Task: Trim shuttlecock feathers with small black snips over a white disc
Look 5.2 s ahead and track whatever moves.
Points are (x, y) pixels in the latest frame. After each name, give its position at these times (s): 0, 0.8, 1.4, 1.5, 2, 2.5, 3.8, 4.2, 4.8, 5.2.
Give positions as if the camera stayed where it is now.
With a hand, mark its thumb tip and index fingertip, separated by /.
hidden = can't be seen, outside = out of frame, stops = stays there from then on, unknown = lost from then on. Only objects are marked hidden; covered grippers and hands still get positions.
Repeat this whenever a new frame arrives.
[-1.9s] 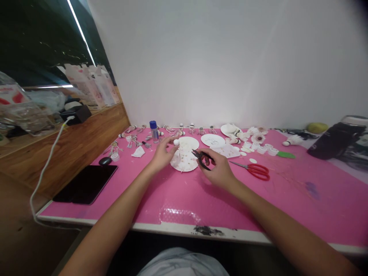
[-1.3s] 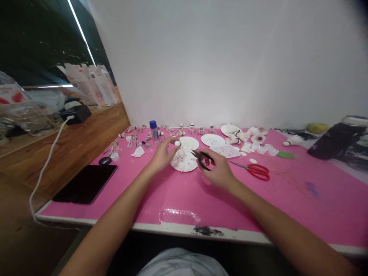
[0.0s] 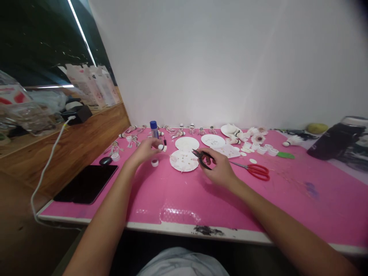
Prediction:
small black snips: (202, 157) (200, 159) (207, 152) (212, 147) (234, 138) (228, 143) (219, 146) (218, 146) (217, 146) (206, 154)
right hand: (202, 163)/(197, 152) (200, 163)/(195, 152) (206, 156)/(202, 146) (211, 152)/(208, 142) (230, 141)/(231, 135) (224, 147)/(223, 140) (216, 150)/(215, 143) (215, 151)/(214, 144) (213, 150)/(213, 143) (198, 155)/(200, 151)

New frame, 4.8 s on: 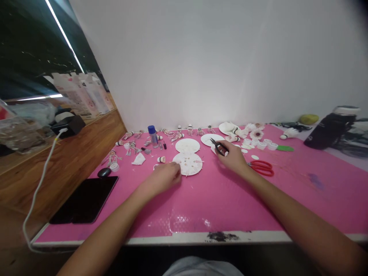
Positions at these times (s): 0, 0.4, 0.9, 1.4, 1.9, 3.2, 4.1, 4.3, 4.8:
small black snips: (219, 146) (211, 156) (207, 162) (208, 164) (223, 149) (207, 164) stops
small white feather piece: hidden (188, 164) (196, 167) (199, 169) hidden (199, 166) (197, 172) (197, 172) (197, 167)
left hand: (179, 174)/(179, 178) (193, 165)/(193, 168) (197, 167)/(198, 171) (201, 173)/(200, 175) (193, 163)/(190, 164) (198, 168)/(195, 168) (198, 169)/(196, 171) (199, 169)/(196, 172) (198, 168)/(195, 168)
right hand: (216, 150)/(214, 144) (202, 158)/(204, 153) (196, 166)/(200, 162) (198, 166)/(201, 163) (213, 150)/(216, 148) (194, 172)/(203, 166) (195, 178)/(202, 170) (195, 177)/(202, 170) (194, 172)/(202, 167)

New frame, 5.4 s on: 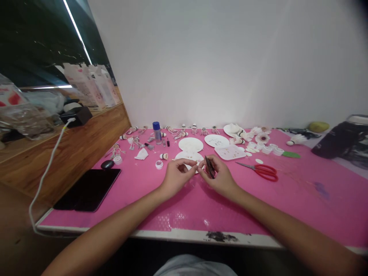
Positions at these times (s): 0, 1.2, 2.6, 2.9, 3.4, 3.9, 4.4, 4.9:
small white feather piece: (198, 165) (199, 165) (198, 171) (199, 172) stops
left hand: (199, 166)/(197, 164) (199, 165)/(196, 164) (201, 169)/(199, 168) (201, 171)/(200, 168) (198, 168)/(197, 160) (200, 170)/(193, 156) (200, 172)/(196, 156) (200, 173)/(199, 169)
right hand: (199, 168)/(203, 165) (198, 168)/(205, 166) (196, 175)/(202, 173) (196, 175)/(201, 172) (197, 175)/(204, 172) (197, 178)/(203, 174) (197, 177)/(204, 171) (198, 177)/(204, 170)

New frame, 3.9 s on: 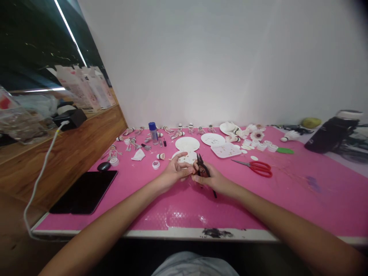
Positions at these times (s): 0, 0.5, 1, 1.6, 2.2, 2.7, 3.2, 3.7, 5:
small black snips: (202, 166) (204, 165) (205, 164) (204, 163) (205, 163) (204, 164) (204, 165) (210, 160) (209, 160)
left hand: (195, 169)/(189, 155) (195, 170)/(192, 155) (195, 172)/(195, 167) (194, 169)/(194, 166) (194, 168)/(193, 165) (196, 172)/(195, 169) (197, 171)/(194, 170) (195, 170)/(192, 160) (199, 176)/(199, 178)
right hand: (192, 177)/(198, 172) (192, 176)/(199, 170) (193, 175)/(199, 168) (191, 174)/(198, 168) (192, 173)/(199, 168) (193, 174)/(200, 168) (193, 174)/(200, 170) (197, 163)/(204, 163) (197, 167)/(204, 164)

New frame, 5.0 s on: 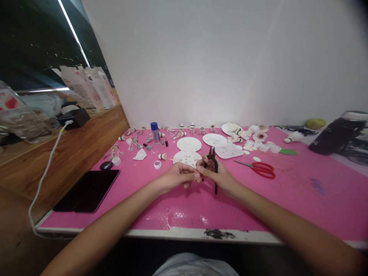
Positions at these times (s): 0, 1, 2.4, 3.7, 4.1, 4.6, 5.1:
small black snips: (212, 160) (212, 159) (213, 158) (205, 164) stops
small white feather piece: (198, 172) (197, 171) (198, 168) (192, 160) stops
left hand: (201, 177)/(201, 179) (201, 176)/(200, 176) (198, 169)/(198, 172) (190, 164)/(190, 165) stops
right hand: (199, 167)/(206, 165) (199, 164)/(206, 162) (201, 162)/(206, 160) (200, 168)/(195, 157) stops

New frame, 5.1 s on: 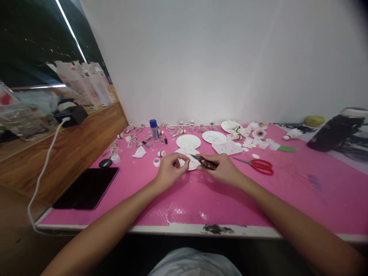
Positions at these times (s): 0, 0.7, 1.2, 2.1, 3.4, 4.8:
right hand: (197, 168)/(194, 155) (197, 166)/(195, 154) (197, 166)/(195, 155) (197, 166)/(195, 156) (195, 167)/(191, 161) (194, 173)/(190, 174)

